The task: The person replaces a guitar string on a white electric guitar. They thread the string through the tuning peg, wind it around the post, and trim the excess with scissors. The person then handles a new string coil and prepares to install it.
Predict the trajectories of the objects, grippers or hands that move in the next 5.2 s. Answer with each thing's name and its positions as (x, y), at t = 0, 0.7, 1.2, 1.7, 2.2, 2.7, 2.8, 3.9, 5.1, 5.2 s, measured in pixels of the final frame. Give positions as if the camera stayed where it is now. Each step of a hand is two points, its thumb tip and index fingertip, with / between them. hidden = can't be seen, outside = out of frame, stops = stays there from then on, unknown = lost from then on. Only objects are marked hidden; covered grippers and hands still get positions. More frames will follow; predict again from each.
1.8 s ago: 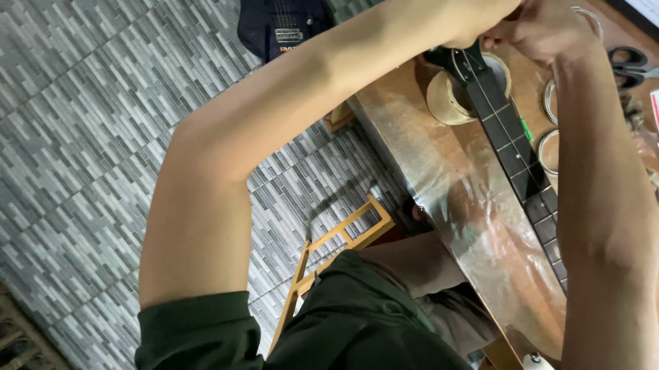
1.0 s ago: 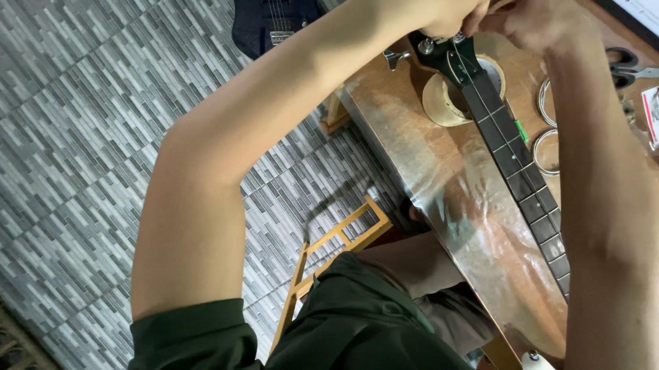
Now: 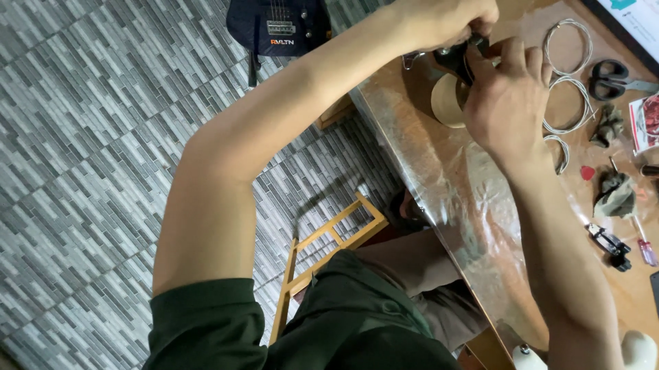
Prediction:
small green screwdriver: (518, 133) (518, 133) (518, 133) (518, 133) (552, 68) (503, 60) (497, 58) (506, 59) (525, 106) (525, 106)
thin guitar string with curled end: (466, 64) (464, 64) (497, 118) (490, 118) (490, 114) (489, 107) (489, 108) (485, 106) stops
left hand: (481, 27)/(473, 36) (470, 27)/(468, 42) (479, 40)/(472, 42) (475, 32)/(484, 34) (472, 37)/(471, 41) (475, 37)/(471, 41) (470, 39)/(479, 39) (475, 36)/(478, 33) (455, 65)/(484, 35) (453, 66)/(483, 36)
right hand: (481, 77)/(471, 43) (486, 62)/(498, 57) (543, 69)/(545, 70) (540, 145)/(542, 145) (567, 96)/(548, 83) (518, 65)/(513, 67) (513, 59)/(511, 66) (521, 59)/(514, 62) (488, 34)/(489, 19) (498, 30)/(488, 23)

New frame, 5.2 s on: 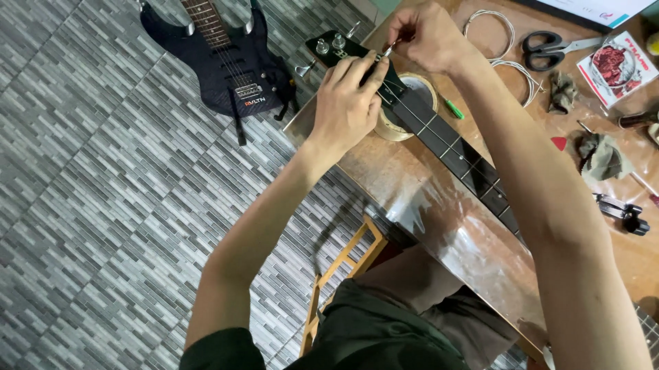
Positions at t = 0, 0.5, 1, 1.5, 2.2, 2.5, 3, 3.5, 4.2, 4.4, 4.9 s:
thin guitar string with curled end: (417, 117) (418, 117) (412, 114) (408, 114) (386, 77) (382, 62) (380, 64) (380, 64) (385, 54) (382, 63) (398, 55)
chrome tuning peg: (389, 50) (385, 48) (387, 47) (386, 49) (389, 47) (389, 45) (391, 50) (389, 50) (393, 48) (400, 56) (423, 81)
left hand: (373, 91)/(384, 60) (371, 78)/(382, 59) (381, 58)/(380, 49) (385, 55)/(383, 59) (387, 56)/(386, 51) (377, 67)/(382, 46) (412, 198)/(432, 194) unknown
right hand: (403, 49)/(391, 46) (388, 54)/(380, 41) (393, 51)/(389, 32) (394, 56)/(383, 40) (393, 54)/(385, 56) (392, 53)/(386, 46) (397, 59)/(392, 53) (391, 54)/(394, 56) (399, 54)/(391, 44) (402, 63)/(387, 63) (398, 48)/(392, 49)

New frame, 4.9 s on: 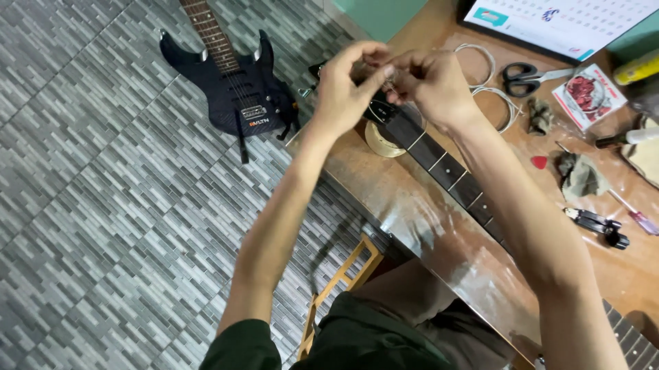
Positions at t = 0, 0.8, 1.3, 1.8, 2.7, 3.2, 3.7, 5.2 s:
thin guitar string with curled end: (389, 80) (613, 340) outside outside outside outside outside outside
chrome tuning peg: (409, 103) (459, 159) stops
left hand: (390, 72)/(389, 60) outside/(636, 320) outside outside outside outside outside outside
right hand: (389, 74)/(384, 76) outside outside outside outside outside outside outside

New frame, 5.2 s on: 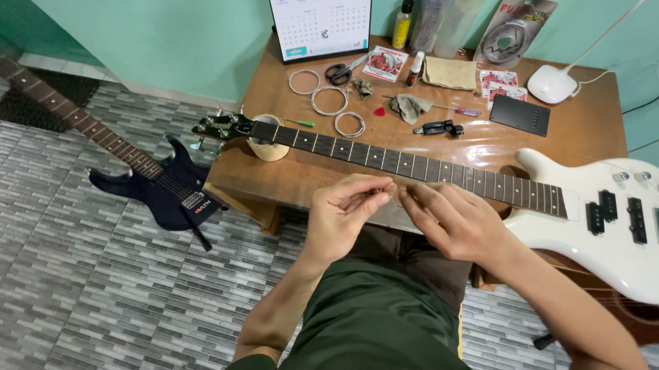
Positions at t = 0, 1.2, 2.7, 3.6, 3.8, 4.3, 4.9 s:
thin guitar string with curled end: (397, 191) (406, 203) (399, 205) (413, 217) (412, 218) (426, 223) (400, 214)
left hand: (390, 199)/(392, 181) (398, 210)/(397, 203) (387, 213)/(384, 199) (413, 236)/(408, 216) (414, 237)/(411, 217) (416, 237)/(416, 218) (401, 219)/(387, 216)
right hand: (416, 204)/(402, 200) (420, 207)/(404, 191) (381, 245)/(382, 228) (419, 204)/(419, 208) (422, 198)/(425, 209) (439, 193)/(437, 203) (414, 231)/(410, 229)

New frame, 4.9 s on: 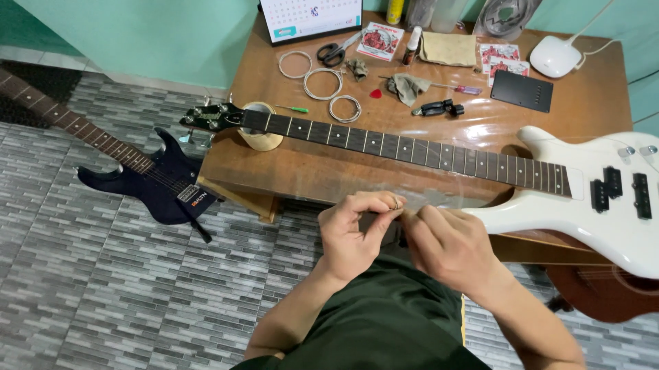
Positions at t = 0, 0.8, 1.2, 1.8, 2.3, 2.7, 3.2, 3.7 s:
thin guitar string with curled end: (402, 206) (406, 219) (433, 218) (410, 237) (408, 239) (401, 225) (398, 218) (399, 215)
left hand: (403, 211)/(388, 209) (397, 225)/(385, 229) (404, 242)/(397, 237) (417, 250)/(416, 243) (415, 252)/(399, 247) (409, 234)/(395, 240) (399, 225)/(383, 227) (392, 223)/(376, 220)
right hand: (417, 223)/(413, 221) (403, 233)/(409, 239) (410, 248)/(419, 249) (424, 254)/(415, 248) (425, 236)/(415, 233) (415, 221)/(408, 230) (410, 216)/(410, 212) (419, 227)/(411, 223)

